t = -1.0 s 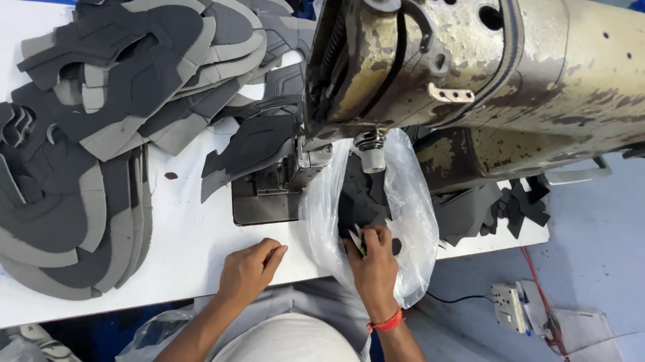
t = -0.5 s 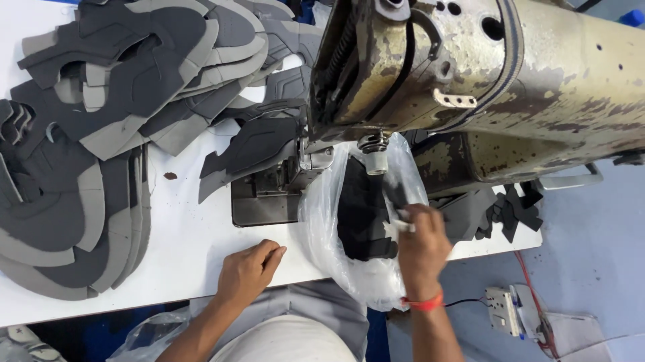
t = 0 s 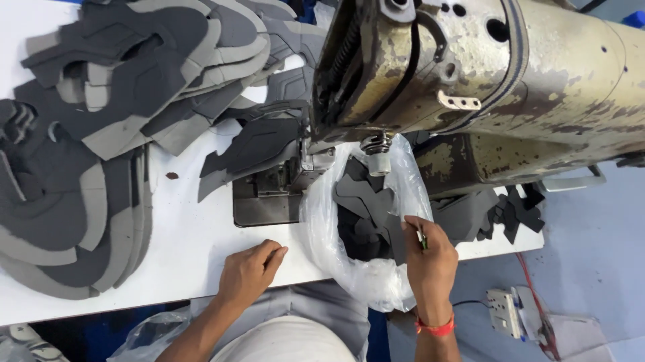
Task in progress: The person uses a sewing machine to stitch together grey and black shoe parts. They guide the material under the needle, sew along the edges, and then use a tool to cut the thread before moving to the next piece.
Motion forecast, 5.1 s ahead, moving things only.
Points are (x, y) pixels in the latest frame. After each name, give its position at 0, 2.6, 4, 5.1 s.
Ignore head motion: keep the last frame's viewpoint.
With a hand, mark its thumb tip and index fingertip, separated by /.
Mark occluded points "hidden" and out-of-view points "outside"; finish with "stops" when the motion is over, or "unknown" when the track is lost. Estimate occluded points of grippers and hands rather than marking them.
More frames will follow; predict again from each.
green-handled thread snips: (421, 237) hidden (325, 291) (334, 275)
grey and black shoe upper: (52, 199) (338, 253) (298, 254) (296, 250)
left hand: (285, 251)/(277, 252) (311, 292)/(320, 273) (281, 286)/(281, 260) (281, 281)/(281, 260)

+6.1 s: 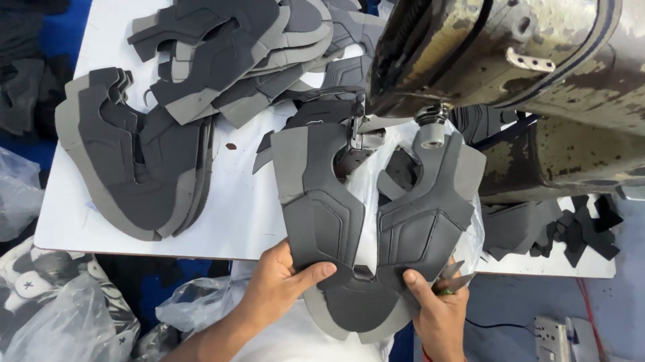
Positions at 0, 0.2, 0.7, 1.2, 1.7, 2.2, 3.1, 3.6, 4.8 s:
green-handled thread snips: (450, 282) (448, 280) (445, 276) (446, 273) (445, 271) (407, 275) (405, 283) (400, 281) (415, 247)
grey and black shoe upper: (368, 246) (367, 245) (365, 243) (365, 241) (363, 240) (345, 237) (357, 248) (355, 247) (364, 211)
left hand: (330, 268)/(329, 249) (328, 264)/(326, 245) (327, 260)/(323, 248) (329, 261)/(325, 247) (330, 261)/(326, 246) (332, 262)/(328, 247) (331, 260)/(333, 252) (338, 239)/(327, 246) (354, 180)/(338, 191)
right hand: (411, 271)/(417, 249) (407, 270)/(415, 250) (404, 268)/(411, 249) (404, 265)/(412, 243) (406, 261)/(414, 238) (385, 263)/(386, 242) (373, 286)/(389, 253) (369, 286)/(389, 251) (375, 253)/(406, 209)

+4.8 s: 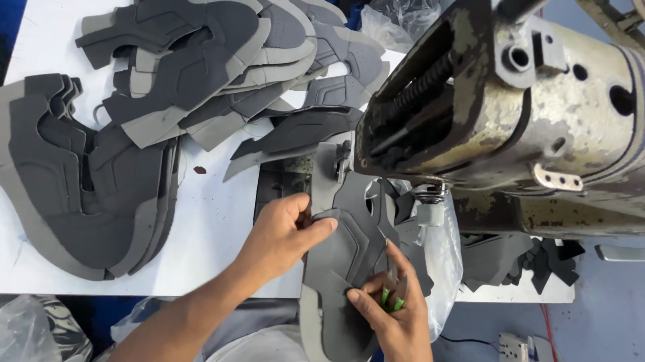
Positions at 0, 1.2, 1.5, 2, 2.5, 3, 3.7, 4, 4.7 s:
green-handled thread snips: (393, 290) (406, 223) (402, 213) (391, 212) (383, 215) (403, 215) (361, 248) (359, 242) (423, 233)
grey and black shoe upper: (343, 251) (346, 209) (346, 198) (333, 197) (323, 189) (323, 180) (335, 177) (334, 178) (345, 169)
left hand: (334, 223)/(315, 232) (326, 220)/(321, 195) (328, 203)/(321, 190) (332, 168)/(343, 157) (336, 198)/(343, 153) (333, 199)/(341, 147) (339, 176)/(358, 129) (339, 173)/(355, 124) (335, 187)/(332, 160)
right hand: (352, 294)/(387, 245) (364, 232)/(380, 205) (364, 217)/(380, 196) (351, 209)/(361, 220) (350, 205)/(351, 218) (365, 200)/(379, 177) (340, 243)/(335, 238) (351, 230)/(346, 228) (400, 220)/(400, 227)

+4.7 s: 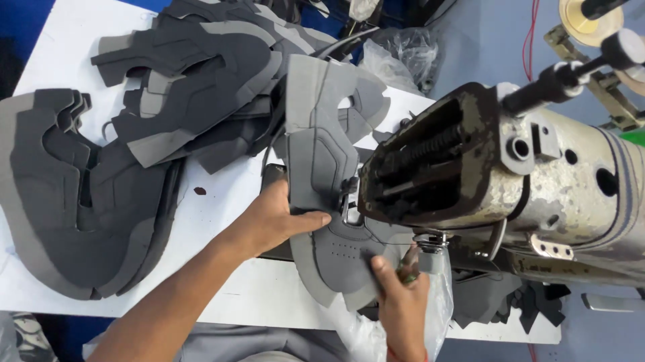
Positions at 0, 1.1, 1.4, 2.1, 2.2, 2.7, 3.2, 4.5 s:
green-handled thread snips: (408, 265) (410, 253) (412, 256) (225, 255) (207, 248) (213, 232) (300, 324) (394, 248)
grey and black shoe upper: (338, 206) (331, 197) (328, 189) (194, 324) (194, 324) (194, 324) (194, 324) (274, 180)
grey and black shoe upper: (280, 126) (280, 126) (265, 79) (143, 229) (133, 229) (146, 199) (190, 75) (204, 64)
left hand: (327, 220)/(326, 191) (276, 160)/(263, 148) (272, 108)/(264, 76) (130, 249)/(119, 208) (122, 262)/(107, 224) (99, 276)/(71, 246) (229, 189)/(196, 157) (311, 198)/(312, 208)
right hand: (387, 252)/(387, 258) (387, 240)/(391, 254) (389, 241)/(390, 250) (199, 259)/(234, 234) (178, 246)/(214, 224) (200, 239)/(218, 241) (275, 323)/(282, 307) (372, 230)/(372, 221)

